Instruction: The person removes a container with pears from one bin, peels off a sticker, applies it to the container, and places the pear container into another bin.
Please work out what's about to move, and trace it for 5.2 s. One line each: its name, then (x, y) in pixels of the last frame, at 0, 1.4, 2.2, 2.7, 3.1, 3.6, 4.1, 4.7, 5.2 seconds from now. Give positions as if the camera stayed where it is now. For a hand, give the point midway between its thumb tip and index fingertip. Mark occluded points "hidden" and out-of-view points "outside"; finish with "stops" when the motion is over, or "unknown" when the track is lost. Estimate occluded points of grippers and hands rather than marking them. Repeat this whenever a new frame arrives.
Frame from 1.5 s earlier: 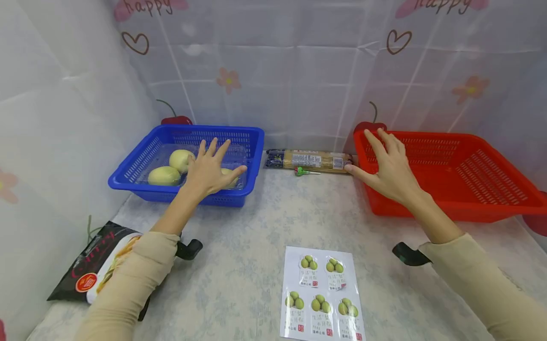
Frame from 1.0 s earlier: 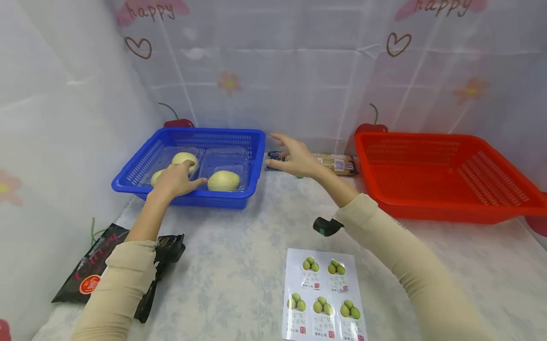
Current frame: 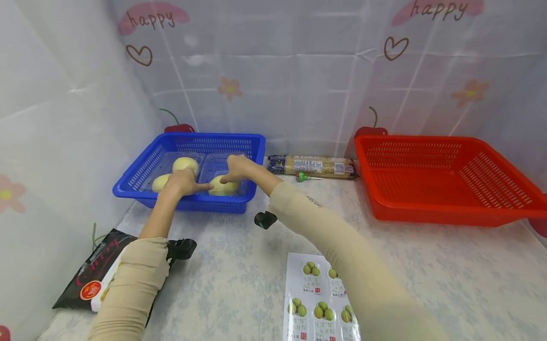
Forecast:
clear plastic container with one pear: (223, 175) (223, 148) (253, 147) (273, 160) (289, 163) (306, 171) (314, 181) (316, 197) (313, 202)
left hand: (205, 189) (207, 158) (222, 148) (238, 154) (247, 159) (270, 166) (286, 182) (291, 196) (289, 199)
right hand: (227, 177) (245, 136) (290, 130) (313, 143) (330, 158) (343, 175) (347, 198) (348, 214) (344, 218)

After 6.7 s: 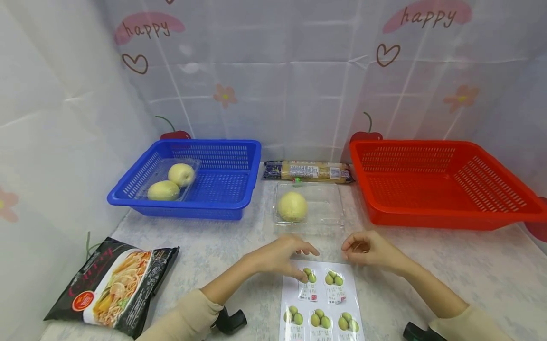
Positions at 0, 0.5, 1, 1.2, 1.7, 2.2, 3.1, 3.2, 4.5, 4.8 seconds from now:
white sticker with green fruit picture: (336, 287) (336, 287) (336, 287) (336, 287) (336, 287) (336, 288) (336, 293) (336, 293) (340, 294) (350, 276)
left hand: (315, 268) (315, 278) stops
right hand: (346, 256) (333, 280) (335, 281) (336, 281) (334, 274) (338, 278) (346, 289) (346, 290) (352, 292) (352, 263)

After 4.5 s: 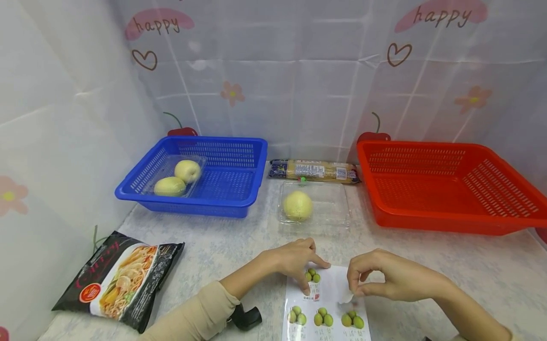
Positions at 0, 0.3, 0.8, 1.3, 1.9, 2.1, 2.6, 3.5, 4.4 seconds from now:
white sticker with green fruit picture: (346, 295) (356, 277) (334, 213) (317, 192) (314, 194) (315, 197) stops
left hand: (322, 280) (322, 280) (321, 213) (315, 196) (319, 197) (321, 199) (320, 199) (316, 201) (314, 196)
right hand: (358, 294) (359, 264) (340, 209) (324, 190) (316, 192) (317, 193) (316, 195) (317, 203) (323, 208)

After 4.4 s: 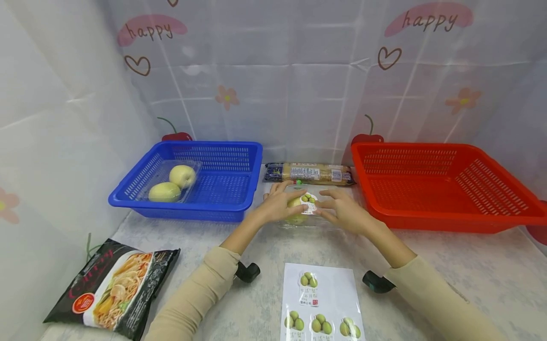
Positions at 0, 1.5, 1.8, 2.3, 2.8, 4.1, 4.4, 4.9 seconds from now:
clear plastic container with one pear: (309, 208) (310, 207) (311, 207) (310, 208) (310, 209) (313, 203) (325, 184) (364, 165)
white sticker with green fruit picture: (309, 203) (309, 203) (310, 206) (310, 206) (309, 206) (315, 194) (327, 176) (364, 153)
left hand: (309, 198) (308, 189) (307, 190) (306, 191) (301, 191) (295, 189) (303, 171) (338, 157)
right hand: (318, 210) (312, 210) (318, 219) (314, 221) (321, 215) (338, 196) (351, 177) (386, 155)

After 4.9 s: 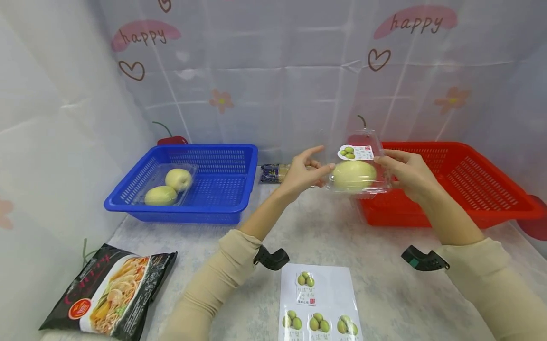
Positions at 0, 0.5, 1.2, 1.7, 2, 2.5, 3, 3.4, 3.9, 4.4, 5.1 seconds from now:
clear plastic container with one pear: (356, 164) (384, 151) (400, 164) (395, 176) (393, 179) (389, 183) (391, 185) stops
white sticker with green fruit picture: (356, 152) (385, 142) (404, 154) (399, 167) (397, 171) (397, 177) (397, 182) stops
left hand: (332, 157) (365, 152) (392, 169) (394, 178) (397, 181) (403, 184) (397, 182) (341, 169) (281, 166) (220, 158) (165, 172)
right hand: (378, 154) (408, 147) unknown

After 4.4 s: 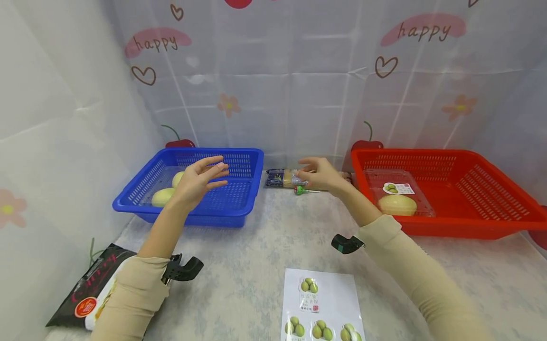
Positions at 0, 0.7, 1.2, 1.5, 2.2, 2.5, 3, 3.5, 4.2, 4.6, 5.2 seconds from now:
clear plastic container with two pears: (170, 187) (170, 187) (170, 187) (173, 187) (202, 188) (208, 188) (209, 184) (219, 164) (262, 157) (287, 165) (308, 193)
left hand: (226, 161) (171, 173) (152, 175) (164, 184) (193, 194) (199, 199) (196, 185) (202, 163) (241, 159) (265, 170) (289, 195)
right hand: (299, 168) (249, 173) (228, 178) (224, 179) (214, 197) (219, 196) (220, 191) (237, 167) (287, 155) (313, 164) (332, 194)

